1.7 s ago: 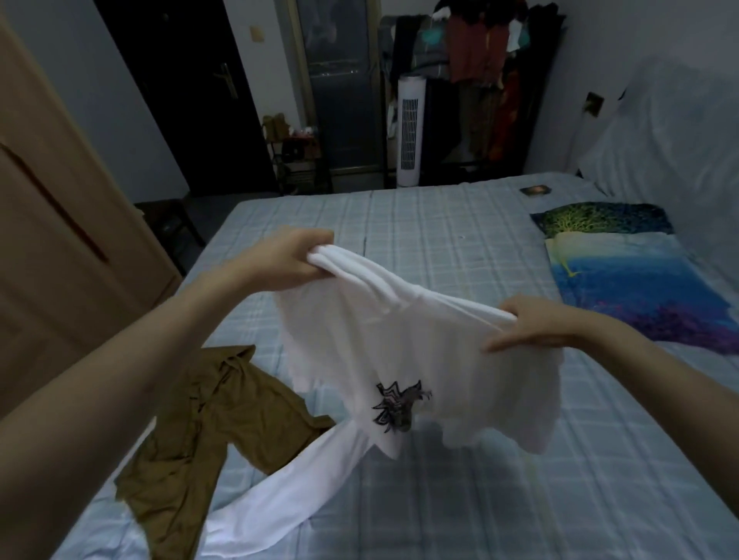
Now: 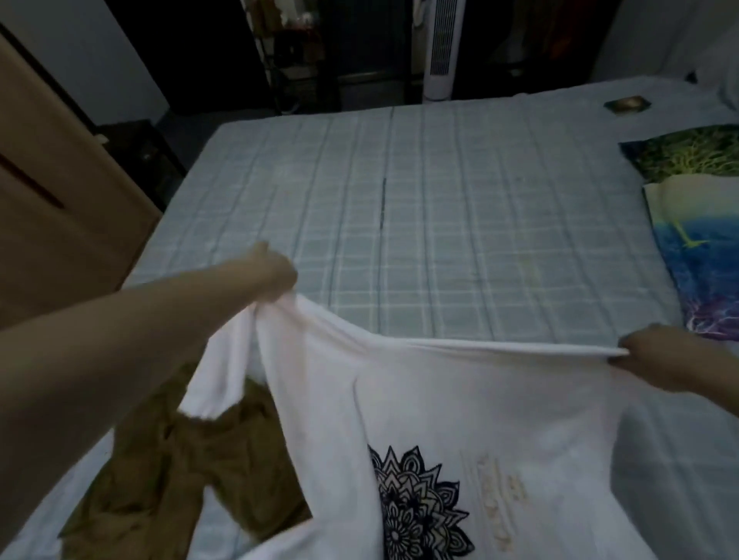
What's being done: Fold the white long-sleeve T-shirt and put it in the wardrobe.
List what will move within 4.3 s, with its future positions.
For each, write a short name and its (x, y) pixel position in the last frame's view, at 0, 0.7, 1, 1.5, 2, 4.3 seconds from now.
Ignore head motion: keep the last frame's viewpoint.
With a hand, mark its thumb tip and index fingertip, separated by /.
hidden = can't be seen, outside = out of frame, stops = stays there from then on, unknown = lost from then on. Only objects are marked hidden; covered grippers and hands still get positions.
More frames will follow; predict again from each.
white long-sleeve T-shirt with mandala print: (450, 473) (444, 362) (449, 373) (445, 397) (420, 450) (459, 374)
left hand: (262, 293)/(267, 288) (319, 480)/(315, 473) outside/(324, 548) outside outside (326, 440)/(337, 426)
right hand: (599, 338)/(612, 347) (456, 460)/(447, 454) (449, 524)/(447, 481) outside outside (388, 329)/(398, 299)

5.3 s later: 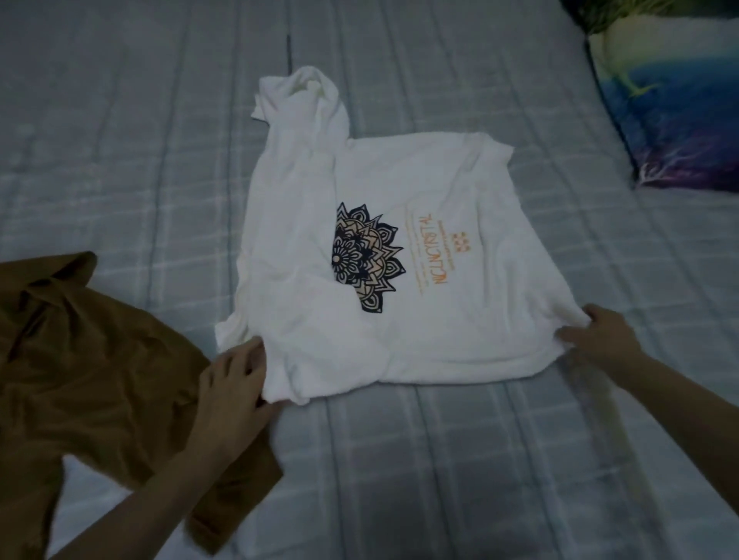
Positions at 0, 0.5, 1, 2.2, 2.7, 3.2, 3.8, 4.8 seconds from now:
white long-sleeve T-shirt with mandala print: (393, 263) (418, 285) (429, 297) (429, 297) (427, 314) (415, 293) (407, 256) (433, 299)
left hand: (280, 396)/(273, 358) (297, 433)/(292, 443) (279, 524)/(295, 478) (278, 193)/(274, 183) (293, 121)/(270, 112) (251, 41)/(255, 37) (257, 33)/(236, 26) (334, 300)/(316, 285)
right hand: (558, 334)/(573, 329) (656, 420)/(668, 403) (533, 354)/(534, 324) (300, 231)/(315, 199) (300, 235)/(314, 201) (300, 235)/(314, 203) (297, 208)/(310, 195) (379, 370)/(339, 387)

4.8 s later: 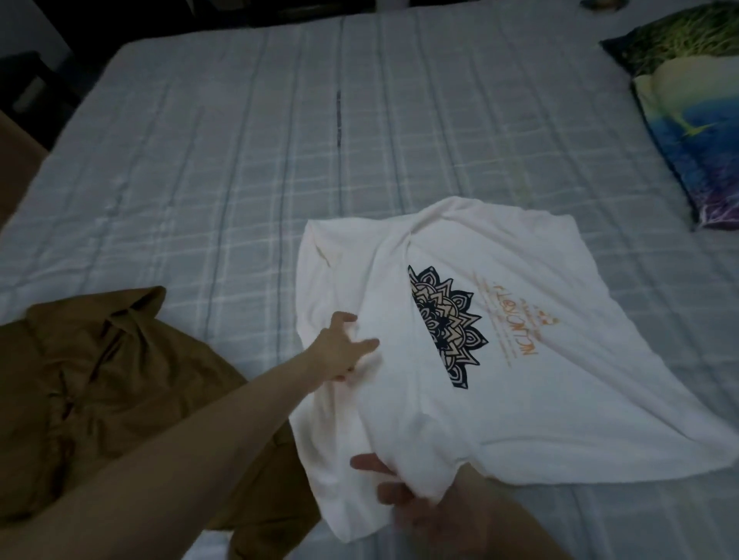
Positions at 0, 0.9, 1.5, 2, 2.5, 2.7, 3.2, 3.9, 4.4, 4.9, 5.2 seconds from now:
white long-sleeve T-shirt with mandala print: (473, 341) (466, 343) (466, 343) (466, 343) (457, 341) (465, 337) (472, 344) (473, 343) (503, 345) (521, 343) (518, 343)
left hand: (375, 341)/(357, 324) (375, 254)/(373, 226) (373, 250)/(379, 222) (327, 261)/(293, 262) (300, 269)/(297, 257) (333, 251)/(338, 241) (351, 280)/(336, 243) (348, 251)/(337, 234) (441, 209)/(442, 194) (477, 223)/(479, 203) (435, 226)/(420, 193)
right hand: (418, 416)/(378, 431) (359, 436)/(371, 375) (368, 408)/(379, 357) (313, 424)/(335, 400) (307, 423)/(306, 414) (344, 415)/(350, 426) (318, 440)/(338, 428) (364, 418)/(366, 411) (513, 400)/(527, 397) (536, 440)/(532, 393) (506, 424)/(490, 430)

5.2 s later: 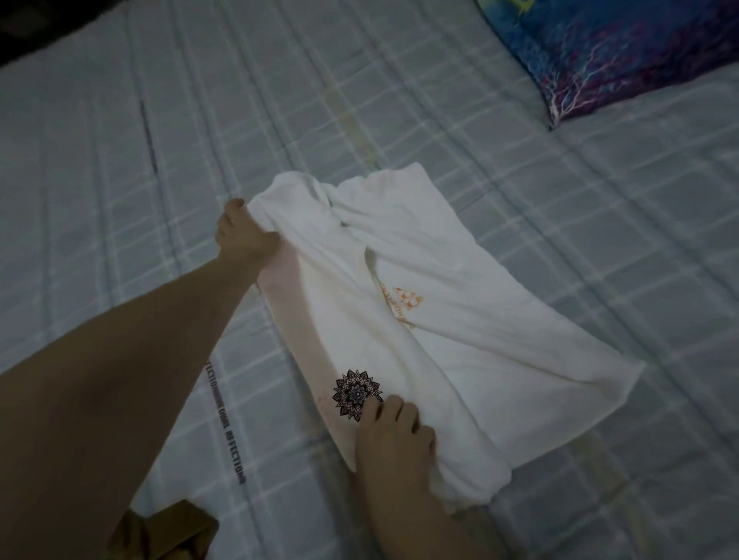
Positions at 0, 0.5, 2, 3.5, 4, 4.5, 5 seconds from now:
white long-sleeve T-shirt with mandala print: (404, 329) (403, 332) (397, 399) (294, 338) (275, 326) (283, 337) (228, 365)
left hand: (268, 236)/(238, 203) (262, 269)/(235, 248) (259, 309)/(267, 299) (308, 376)/(294, 340) (314, 378)/(310, 330) (363, 425)/(341, 370) (201, 428)/(206, 347)
right hand: (387, 448)/(377, 457) (403, 467)/(396, 423) (546, 443)/(533, 405) (265, 256)/(269, 269) (321, 350)/(314, 308) (389, 355)/(344, 331) (278, 362)/(247, 315)

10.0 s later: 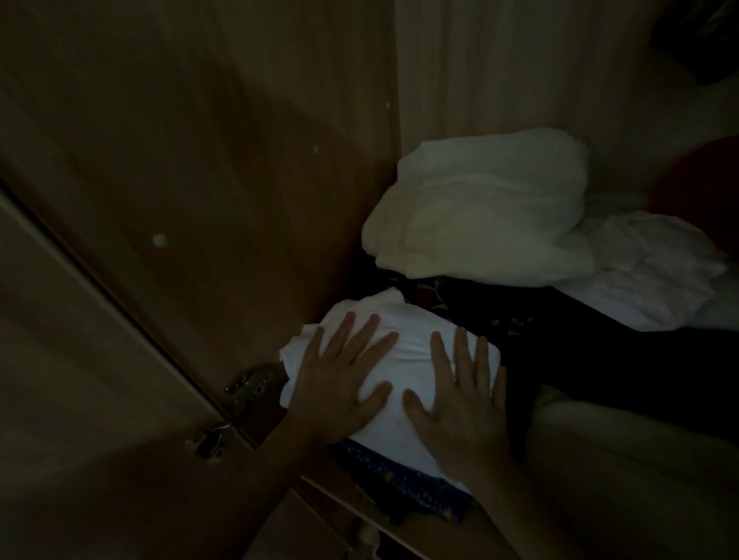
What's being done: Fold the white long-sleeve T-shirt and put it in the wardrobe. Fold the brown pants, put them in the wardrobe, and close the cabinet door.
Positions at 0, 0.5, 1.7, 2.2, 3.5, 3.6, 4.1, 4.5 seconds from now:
left hand: (390, 380)/(390, 334) (431, 458)/(437, 384) unknown
right hand: (404, 390)/(438, 334) (457, 467)/(503, 400) unknown

